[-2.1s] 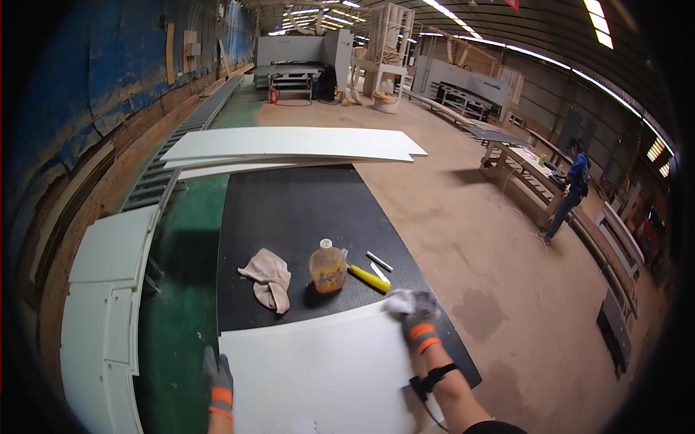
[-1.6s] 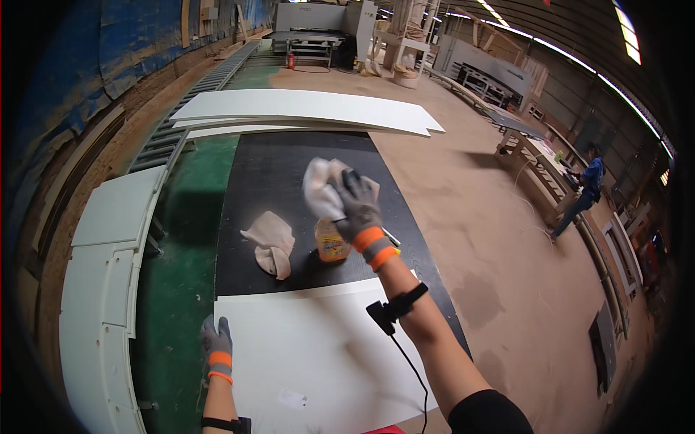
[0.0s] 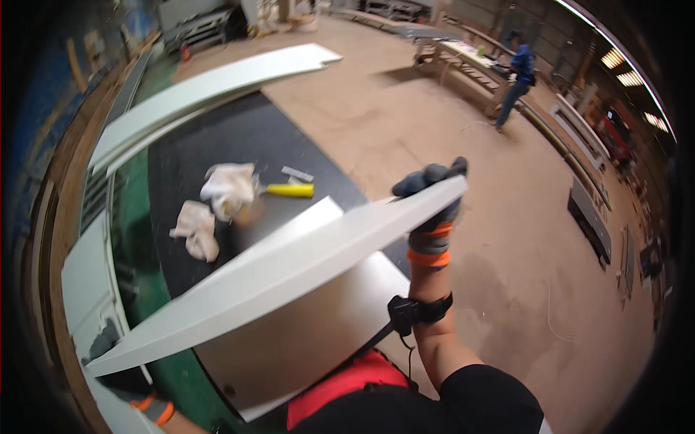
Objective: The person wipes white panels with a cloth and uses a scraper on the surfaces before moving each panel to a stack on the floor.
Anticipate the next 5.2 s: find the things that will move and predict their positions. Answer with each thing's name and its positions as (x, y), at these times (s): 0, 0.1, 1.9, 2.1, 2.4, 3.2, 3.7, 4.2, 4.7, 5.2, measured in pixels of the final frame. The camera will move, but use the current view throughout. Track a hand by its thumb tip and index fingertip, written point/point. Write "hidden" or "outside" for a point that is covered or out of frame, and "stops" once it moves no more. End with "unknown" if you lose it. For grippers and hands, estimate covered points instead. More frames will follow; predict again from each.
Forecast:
white rectangular panel: (291, 271) (280, 302) (297, 311) stops
beige cloth: (195, 229) (195, 229) (173, 265) (267, 277) (297, 259) (275, 251) (278, 252) (279, 252) (282, 257) (354, 273)
yellow-handled scraper: (280, 190) (280, 190) (281, 191) (341, 191) (463, 290) (418, 332) (401, 296) (348, 220) (354, 213) (362, 208)
left hand: (114, 345)/(106, 328) (132, 360)/(122, 347) (178, 263)/(175, 261) (242, 311)/(225, 285) (298, 277)/(284, 244) (268, 256)/(266, 239) (274, 259)/(267, 239) (275, 263)/(268, 242) (289, 274)/(272, 251) (381, 298)/(369, 272)
right hand: (462, 162)/(440, 192) (455, 186)/(436, 215) (267, 197)/(265, 191) (341, 211)/(346, 198) (460, 285)/(467, 272) (419, 348)/(420, 326) (407, 309)/(401, 292) (365, 230)/(355, 223) (366, 215)/(353, 214) (374, 207)/(361, 211)

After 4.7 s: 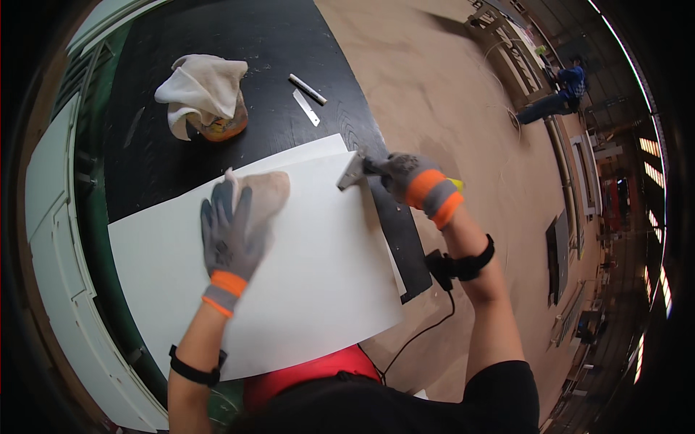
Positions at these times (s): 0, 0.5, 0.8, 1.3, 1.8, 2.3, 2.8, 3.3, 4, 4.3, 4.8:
beige cloth: (258, 202) (346, 245) (352, 239) (351, 239) (333, 231) (236, 227) (221, 236) (222, 243) (213, 234) (203, 233) (193, 237)
yellow-handled scraper: (376, 169) (388, 165) (382, 164) (358, 166) (283, 177) (211, 189) (194, 200) (200, 201) (130, 217) stops
left hand: (263, 226)/(247, 188) (371, 292)/(367, 253) (375, 287)/(371, 249) (374, 286)/(374, 247) (354, 280)/(350, 242) (283, 271)/(262, 228) (263, 276)/(241, 233) (266, 278)/(246, 236) (254, 280)/(242, 244) (246, 276)/(229, 241) (236, 278)/(212, 239)
right hand: (388, 177)/(372, 166) (402, 170)/(382, 165) (396, 170)/(373, 166) (373, 167)/(351, 169) (298, 177)/(290, 179) (226, 191)/(221, 191) (203, 200)/(197, 199) (212, 204)/(203, 206) (136, 214)/(138, 216) (133, 219)/(132, 219) (130, 218)/(131, 214)

